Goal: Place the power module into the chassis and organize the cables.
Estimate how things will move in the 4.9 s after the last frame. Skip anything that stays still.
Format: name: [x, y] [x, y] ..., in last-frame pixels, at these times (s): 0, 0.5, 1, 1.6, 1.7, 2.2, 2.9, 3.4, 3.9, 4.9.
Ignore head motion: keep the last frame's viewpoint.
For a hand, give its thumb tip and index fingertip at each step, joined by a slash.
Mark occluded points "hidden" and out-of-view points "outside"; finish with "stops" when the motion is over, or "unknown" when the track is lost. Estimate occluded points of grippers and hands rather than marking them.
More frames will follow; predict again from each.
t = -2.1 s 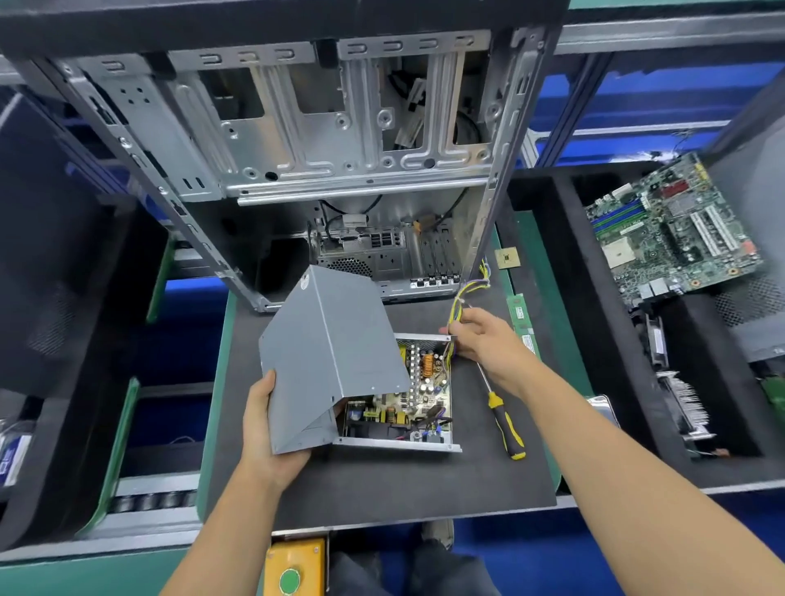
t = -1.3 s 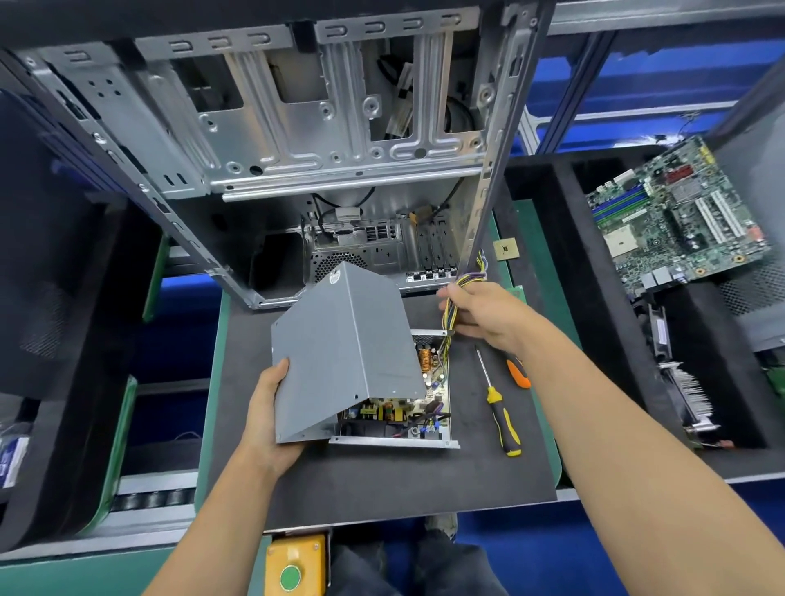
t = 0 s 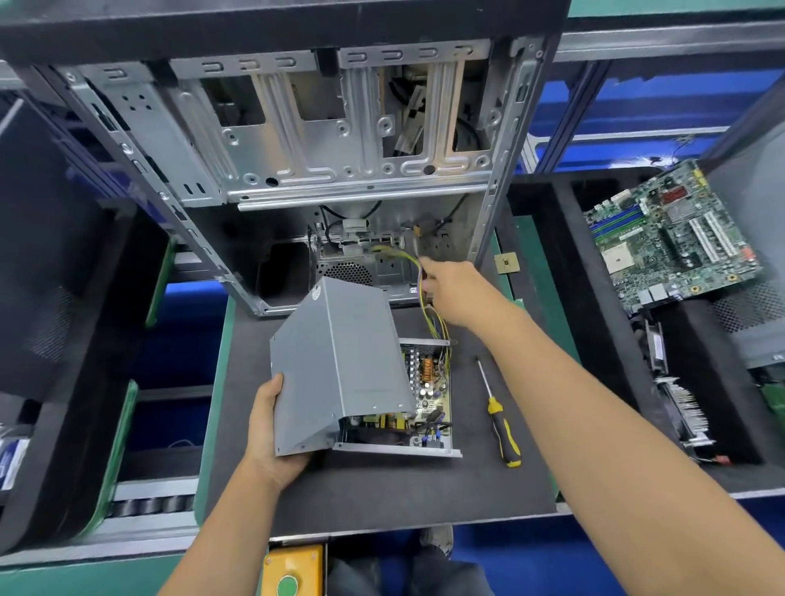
gray metal power supply cover: [339, 362] [364, 360] [400, 376] [399, 377] [398, 378] [399, 377] [398, 379] [401, 378] [399, 380] [399, 387]
power supply base with circuit board: [415, 406] [415, 406] [415, 406] [415, 406] [415, 406] [415, 406] [415, 406] [415, 406] [415, 406] [399, 459]
yellow and black cable bundle: [422, 285] [440, 290] stops
left hand: [289, 372]/[317, 369] [326, 354]/[338, 360] [360, 359]/[366, 368] [359, 363]/[367, 368] [360, 364]/[367, 368] [362, 362]/[368, 376] [361, 366]/[370, 370] [364, 367]/[371, 370] [362, 365]/[369, 369] [339, 350]/[367, 376]
right hand: [437, 287]/[424, 277] [468, 287]/[454, 305] [479, 342]/[449, 359] [468, 349]/[455, 378] [467, 350]/[451, 372] [468, 348]/[471, 392] [466, 354]/[453, 386] [469, 353]/[451, 381] [468, 355]/[448, 363] [469, 366]/[445, 378]

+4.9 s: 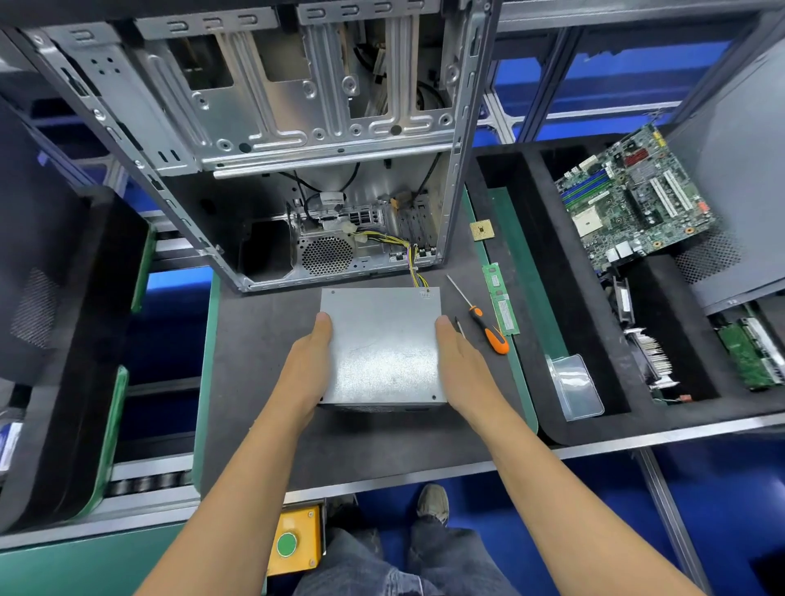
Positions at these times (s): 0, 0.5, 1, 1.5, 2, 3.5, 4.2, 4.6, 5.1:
gray metal power supply cover: [381, 345] [376, 351] [363, 353] [363, 354] [364, 356] [371, 363] [371, 349] [374, 335] [373, 334]
power supply base with circuit board: [383, 407] hidden hidden hidden hidden hidden hidden [370, 399] [367, 400]
left hand: [322, 312]/[350, 338] [319, 315]/[343, 339] [309, 312]/[334, 333] [308, 310]/[335, 334] [314, 310]/[334, 345] [319, 313]/[337, 350] [312, 299]/[331, 342] [315, 277]/[321, 310] [311, 281]/[325, 319]
right hand: [446, 320]/[425, 336] [439, 327]/[424, 360] [436, 335]/[420, 365] [454, 351]/[452, 323] [449, 317]/[451, 315] [436, 320]/[419, 325] [429, 319]/[442, 300] [434, 299]/[422, 286] [436, 301]/[427, 288]

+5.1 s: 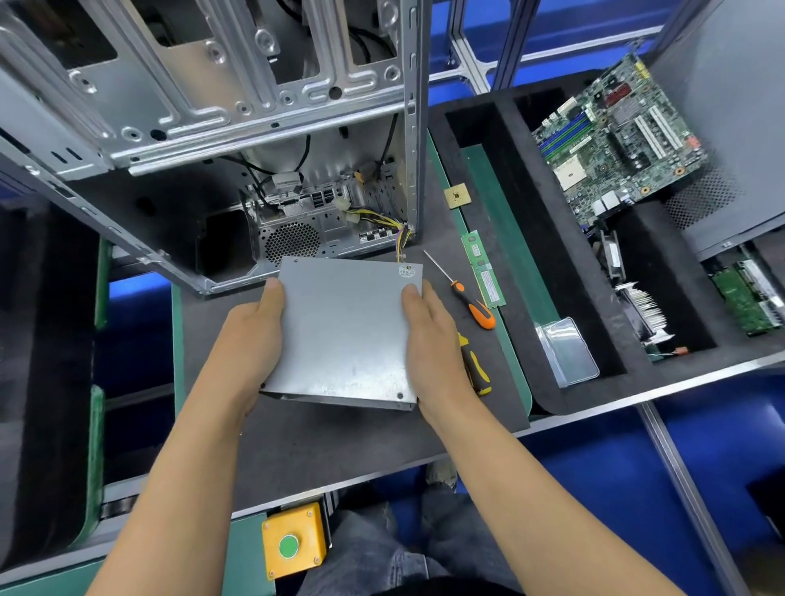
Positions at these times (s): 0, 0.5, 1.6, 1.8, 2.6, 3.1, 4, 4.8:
gray metal power supply cover: [345, 328] [346, 331] [340, 333] [340, 334] [332, 340] [337, 338] [321, 330] [374, 347]
left hand: [269, 278]/[292, 318] [271, 279]/[294, 321] [268, 275]/[285, 321] [271, 275]/[288, 319] [297, 288]/[319, 311] [296, 290]/[318, 313] [280, 287]/[298, 301] [295, 320]/[343, 342]
right hand: [407, 286]/[399, 271] [408, 289]/[414, 273] [409, 299]/[397, 281] [407, 299]/[406, 279] [410, 302]/[413, 286] [412, 302]/[409, 282] [397, 287]/[389, 276] [405, 282]/[422, 305]

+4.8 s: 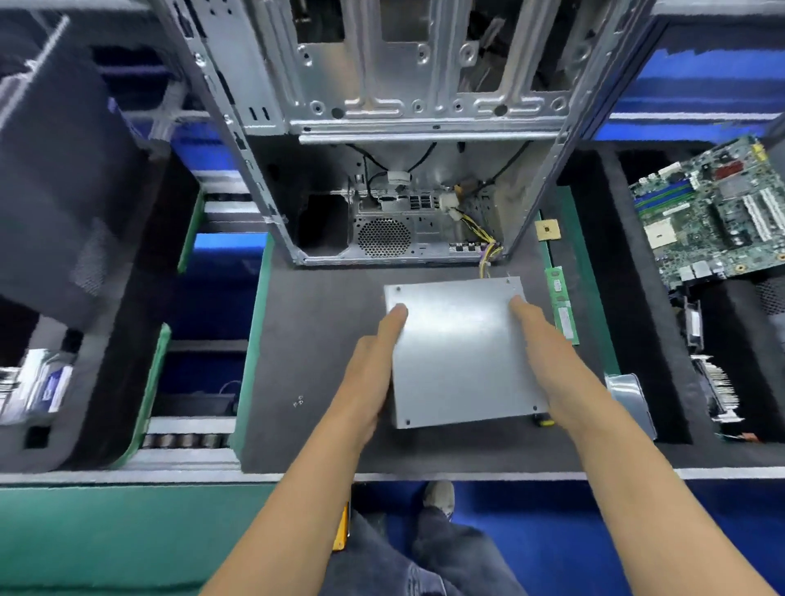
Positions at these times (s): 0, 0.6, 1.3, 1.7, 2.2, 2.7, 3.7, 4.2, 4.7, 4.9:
left hand: [408, 307]/[431, 339] [391, 314]/[403, 354] [395, 315]/[394, 358] [390, 312]/[402, 348] [393, 305]/[391, 300] [390, 308]/[381, 296] [389, 317]/[394, 301] [379, 320]/[399, 313] [395, 330]/[384, 315] [396, 333]/[388, 319]
right hand: [510, 297]/[506, 324] [498, 312]/[493, 333] [505, 304]/[489, 335] [505, 302]/[483, 336] [514, 285]/[486, 313] [513, 284]/[485, 314] [507, 286]/[479, 323] [508, 290]/[489, 329] [498, 294]/[482, 322] [496, 301]/[483, 327]

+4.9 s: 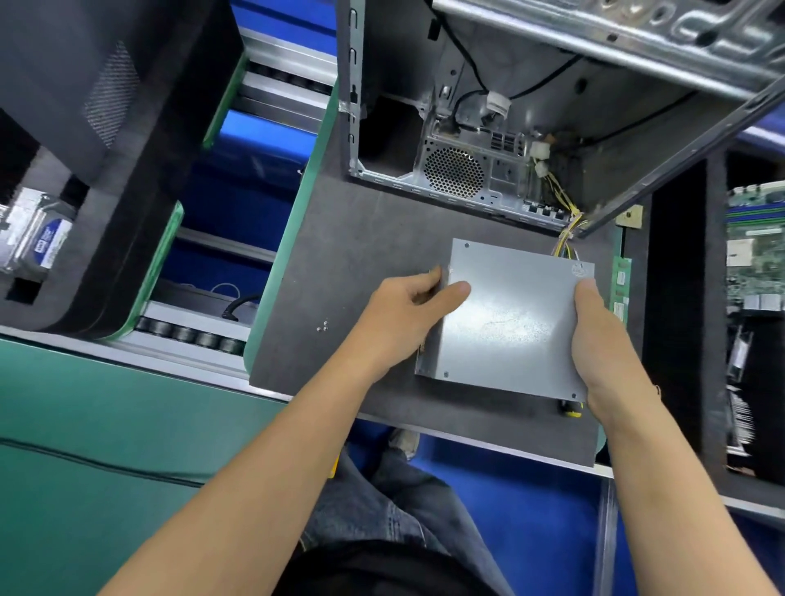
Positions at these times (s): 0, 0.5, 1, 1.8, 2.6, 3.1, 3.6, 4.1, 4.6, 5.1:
gray metal power supply cover: [516, 320] [511, 321] [508, 325] [499, 327] [527, 333] [529, 335] [514, 331] [516, 332] [500, 326] [494, 328]
yellow and black cable bundle: [574, 216] [574, 216] [574, 216] [574, 216] [561, 241] [563, 241] [563, 237] [563, 235] [554, 230] [555, 235]
left hand: [465, 285]/[448, 267] [465, 278]/[477, 292] [454, 278]/[474, 278] [516, 255]/[471, 228] [548, 361]/[519, 242] [554, 363]/[525, 250] [557, 364]/[521, 265] [553, 360]/[523, 267] [540, 356]/[519, 262] [539, 357]/[513, 265]
right hand: [585, 280]/[544, 303] [583, 279]/[549, 293] [560, 298]/[549, 289] [544, 313]/[532, 307] [544, 306]/[535, 305] [540, 301]/[538, 307] [554, 285]/[542, 297] [535, 279]/[551, 301] [525, 272]/[537, 298] [558, 261]/[546, 288]

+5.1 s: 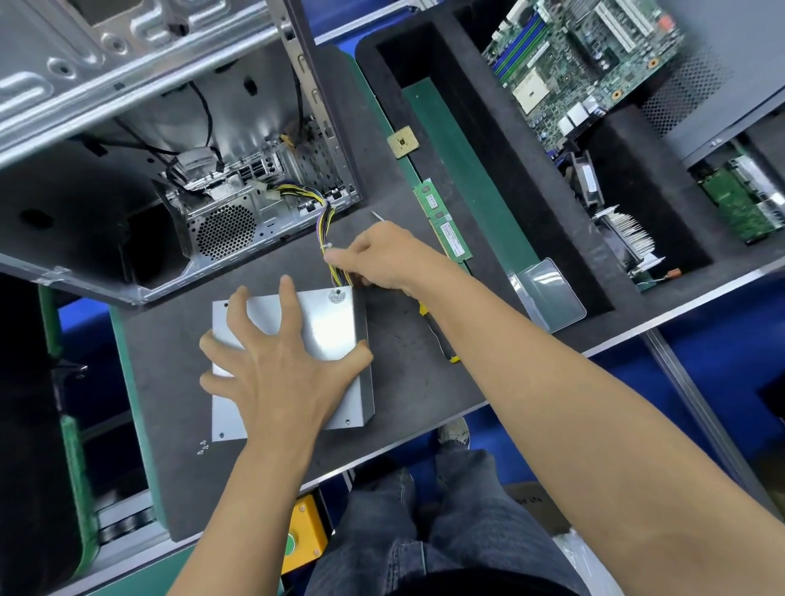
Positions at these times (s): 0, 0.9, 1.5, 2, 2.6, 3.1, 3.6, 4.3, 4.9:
gray metal power supply cover: [287, 362] [293, 362] [293, 363] [295, 360] [309, 348] [309, 348] [309, 348] [299, 354] [265, 365]
small silver screw: hidden hidden hidden hidden hidden [217, 401] [217, 401] [234, 369] [250, 338]
left hand: [366, 344]/[291, 283] [264, 342]/[260, 350] [233, 331]/[249, 368] [220, 327]/[261, 337] [169, 365]/[240, 348] [87, 422]/[150, 387] [188, 410]/[191, 405] [212, 369]/[210, 365] [234, 335]/[251, 356]
right hand: [325, 250]/[355, 269] [203, 342]/[232, 340] [254, 344]/[270, 361] [270, 343]/[301, 360] [173, 349]/[204, 362] [166, 303]/[175, 314] [196, 300]/[224, 310] [329, 327]/[319, 295] [238, 347]/[224, 342]

